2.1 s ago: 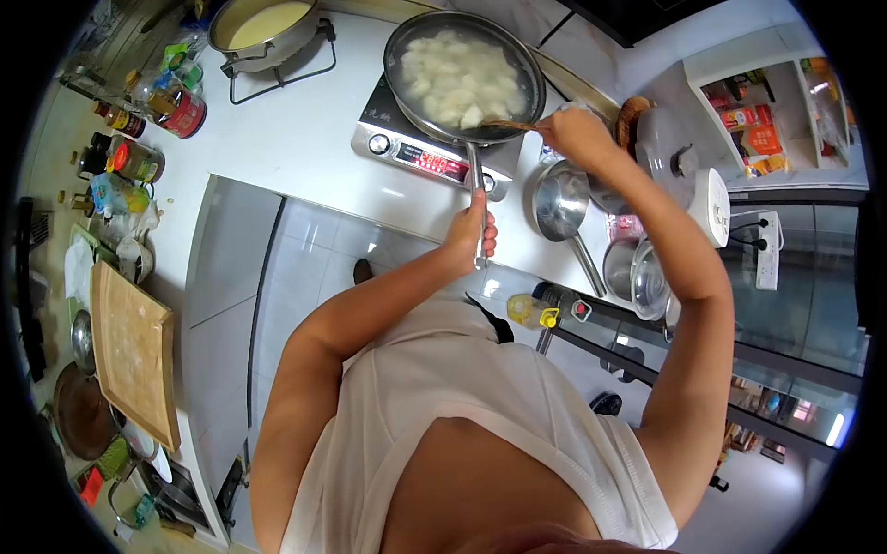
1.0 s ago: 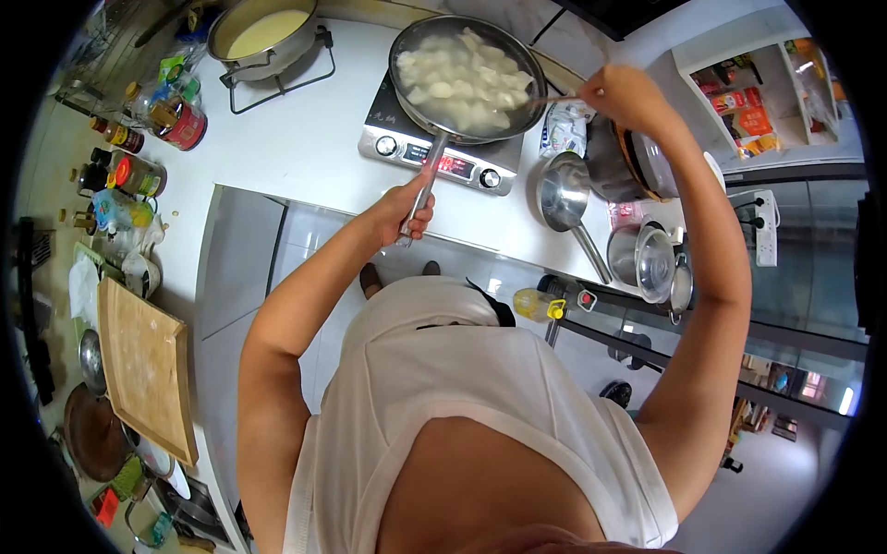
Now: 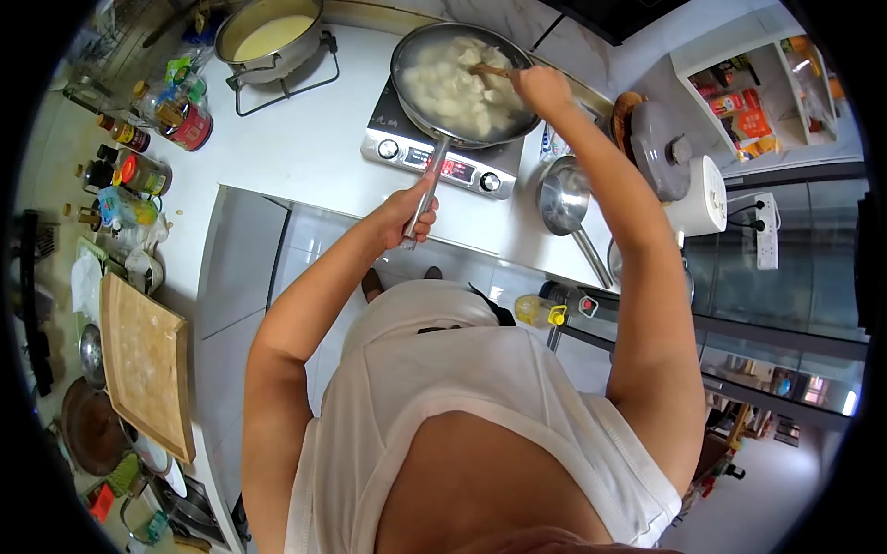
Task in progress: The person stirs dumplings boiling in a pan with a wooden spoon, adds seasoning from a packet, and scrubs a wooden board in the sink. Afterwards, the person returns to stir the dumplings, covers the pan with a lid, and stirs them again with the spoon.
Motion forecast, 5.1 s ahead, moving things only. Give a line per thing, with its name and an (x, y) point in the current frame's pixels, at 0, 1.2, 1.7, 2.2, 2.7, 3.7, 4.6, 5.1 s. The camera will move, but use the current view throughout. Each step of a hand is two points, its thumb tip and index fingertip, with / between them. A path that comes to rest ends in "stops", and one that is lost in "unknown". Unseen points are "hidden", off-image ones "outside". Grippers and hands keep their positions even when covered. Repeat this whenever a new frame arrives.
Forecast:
wooden spatula: (499, 72) (484, 64) (509, 123) (483, 74) (537, 119) (523, 82) (192, 236) (133, 321)
left hand: (433, 172)/(431, 206) (425, 210)/(418, 205) (424, 209)/(416, 203) (424, 210)/(415, 204) (428, 201)/(420, 193) (356, 204)/(367, 218) (248, 286)/(258, 281) (146, 343)/(153, 343)
right hand: (523, 84)/(527, 86) (513, 62)/(517, 69) (532, 124)/(535, 125) (509, 76)/(514, 78) (568, 112)/(573, 111) (576, 101)/(572, 89) (231, 258)/(214, 240) (144, 316)/(125, 311)

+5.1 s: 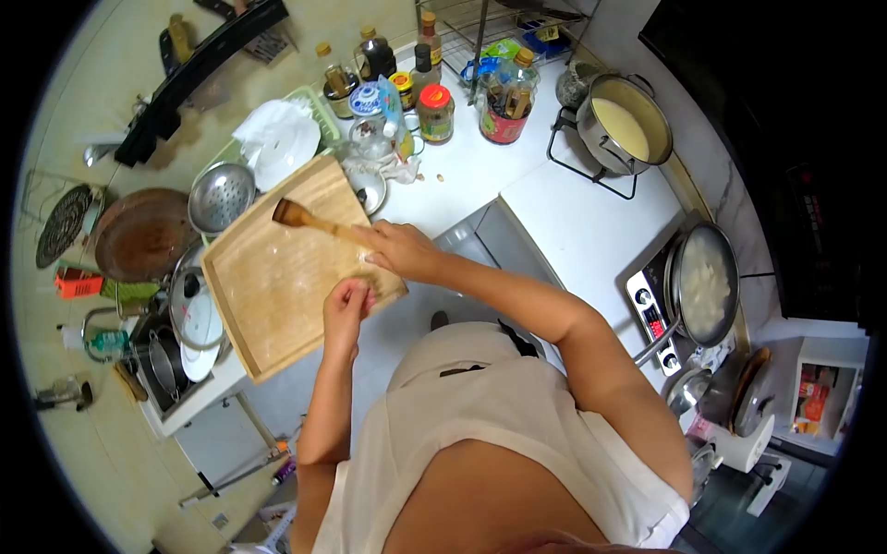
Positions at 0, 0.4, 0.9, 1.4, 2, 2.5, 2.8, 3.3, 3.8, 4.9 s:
blue seasoning packet: (481, 71) (481, 71) (481, 71) (490, 61) (549, 44) (610, 130) (591, 346) (681, 389) (753, 375) (764, 344)
left hand: (363, 281)/(369, 287) (334, 249)/(342, 253) (351, 201)/(359, 207) (361, 203)/(369, 210) (362, 223)/(369, 226) (467, 231)/(453, 186) (555, 336)/(583, 269) (659, 395)/(665, 375) (677, 396)/(680, 381) (661, 366)/(658, 359)
right hand: (378, 255)/(359, 229) (548, 46)/(547, 45) (508, 62)/(513, 60) (498, 53)/(498, 54) (572, 39)/(566, 43) (641, 105)/(639, 98) (620, 332)/(617, 329) (695, 415)/(701, 388) (765, 373)/(763, 376) (781, 351)/(773, 347)

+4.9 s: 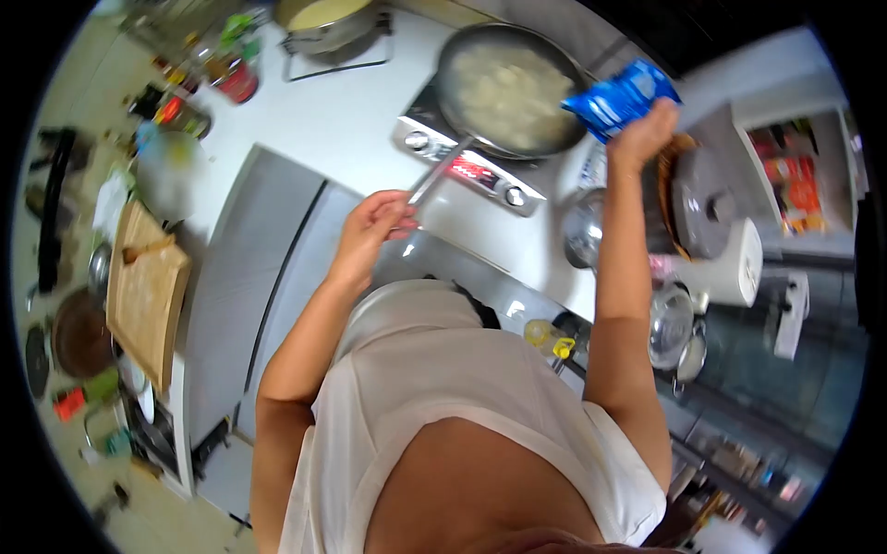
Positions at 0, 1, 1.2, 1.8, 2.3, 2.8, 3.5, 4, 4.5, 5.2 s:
wooden spatula: (147, 248) (147, 248) (147, 248) (147, 248) (145, 250) (144, 218) (581, 146) (547, 119) (551, 80) (500, 104)
blue seasoning packet: (621, 101) (219, 110) (204, 102) (197, 81) stops
left hand: (400, 203)/(407, 197) (175, 229)/(186, 223) (163, 246)/(171, 238) (147, 266)/(154, 257) (138, 278)/(144, 273) (137, 258)/(140, 252) (418, 195)/(412, 171) (428, 212)/(428, 166) (434, 215)/(431, 171) (424, 214)/(429, 170)
right hand: (667, 101)/(650, 102) (226, 94)/(222, 96) (210, 91)/(210, 91) (200, 80)/(208, 76) (152, 243)/(142, 226) (158, 216)/(141, 206) (615, 162)/(616, 159) (565, 133)/(565, 131) (582, 89)/(584, 88) (514, 121)/(515, 121)

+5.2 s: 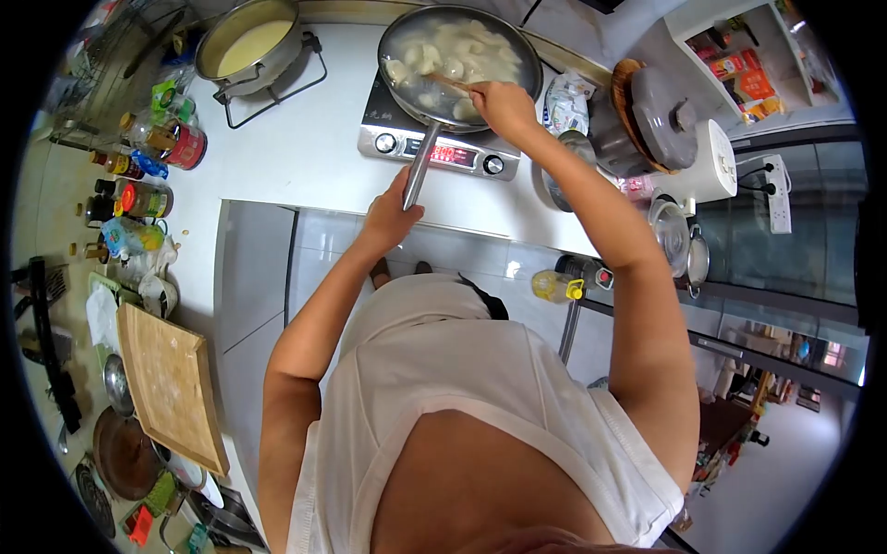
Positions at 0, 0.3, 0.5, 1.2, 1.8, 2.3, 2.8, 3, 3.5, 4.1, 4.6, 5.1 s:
wooden spatula: (455, 84) (459, 48) (518, 64) (508, 70) (536, 106) (466, 67) (536, 101) (505, 110) (475, 56) (613, 174) (579, 184) (580, 177)
left hand: (420, 210)/(409, 167) (418, 211)/(408, 168) (417, 210)/(406, 165) (417, 210)/(406, 165) (416, 210)/(406, 164) (414, 212)/(407, 167) (417, 211)/(407, 165) (416, 211)/(406, 166) (413, 210)/(410, 165) (407, 207)/(407, 165) (411, 206)/(407, 169) (410, 210)/(394, 180)
right hand: (475, 96)/(475, 95) (488, 50)/(491, 54) (549, 62)/(553, 62) (524, 80)/(524, 76) (567, 103)/(561, 98) (485, 76)/(489, 76) (568, 91)/(569, 89) (536, 107)/(533, 102) (503, 53)/(507, 56) (636, 196)/(635, 193) (598, 222)/(601, 210) (605, 199)/(604, 196)

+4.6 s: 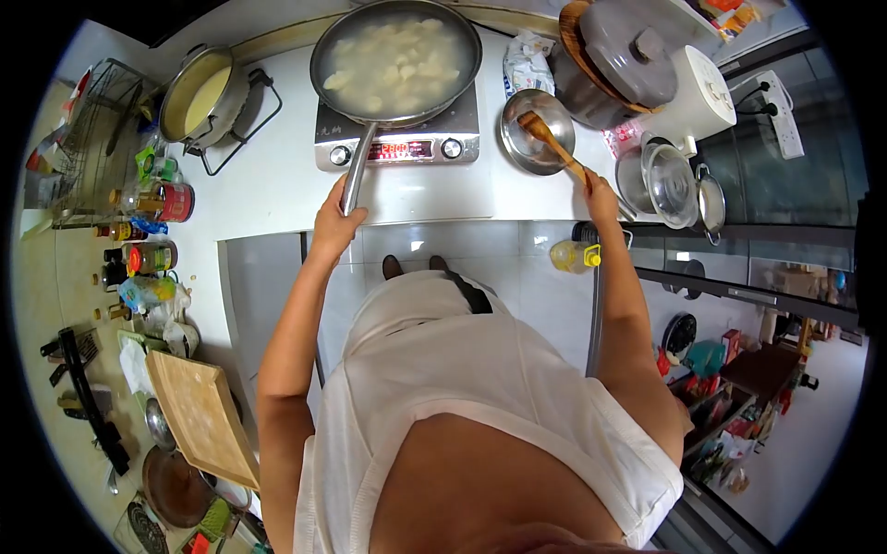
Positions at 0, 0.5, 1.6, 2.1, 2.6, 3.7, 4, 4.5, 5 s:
clear plastic bowl: (671, 184) (671, 184) (665, 188) (659, 168) (666, 170) hidden hidden hidden hidden
left hand: (363, 213)/(355, 177) (363, 216)/(345, 191) (348, 201)/(348, 196) (344, 214)/(342, 206) (332, 231)/(328, 222) (271, 446)/(275, 442) (289, 486)/(293, 479) (329, 516)/(330, 510) (331, 514)/(332, 509)
right hand: (585, 183)/(586, 169) (590, 156)/(590, 153) (681, 201)/(697, 217) (680, 176)/(694, 187) (667, 154)/(689, 153) (340, 238)/(341, 237) (232, 419)/(230, 409) (220, 492)/(204, 486) (218, 502)/(205, 496)

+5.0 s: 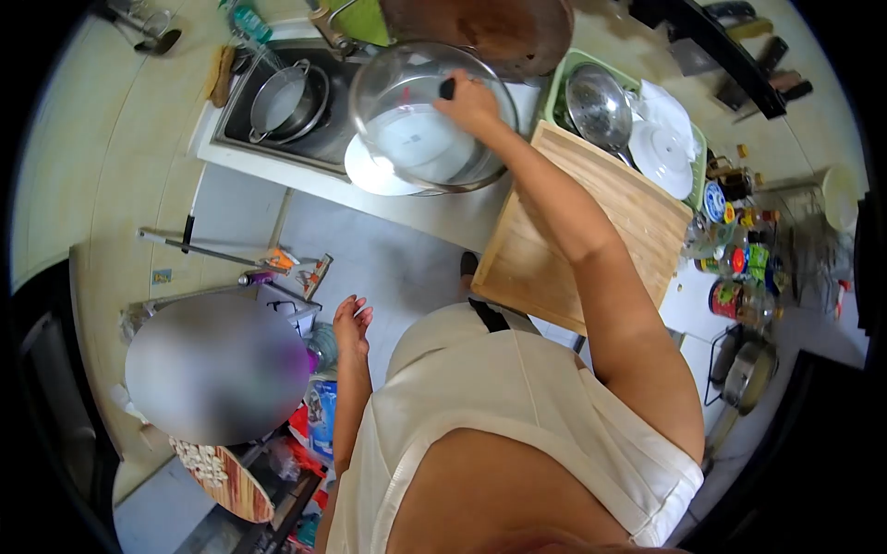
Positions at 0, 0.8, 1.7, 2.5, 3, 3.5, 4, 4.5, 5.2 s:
glass lid with black knob: (432, 115) (666, 455) (680, 496) (667, 506) (667, 506) hidden hidden hidden hidden
yellow loofah sponge: (216, 72) (216, 72) (216, 72) (216, 72) (216, 72) (216, 72) (216, 72) (209, 65) (324, 104)
chrome faucet lever: hidden hidden hidden hidden (391, 55) (391, 55) (367, 56) (334, 54) (334, 54)
left hand: (350, 301)/(354, 296) (397, 274)/(400, 273) (493, 377)/(491, 369) (386, 372)/(387, 371) (282, 308)/(293, 308) (226, 259)/(232, 258) (201, 130)/(200, 129) (200, 79)/(198, 76) (258, 127)/(249, 116)
right hand: (438, 105)/(453, 78) (663, 456)/(692, 453) (685, 495)/(695, 496) (684, 453)/(702, 453) (370, 325)/(353, 304) (310, 77)/(333, 71) (334, 48)/(351, 49) (275, 95)/(287, 85) (307, 124)/(317, 118)

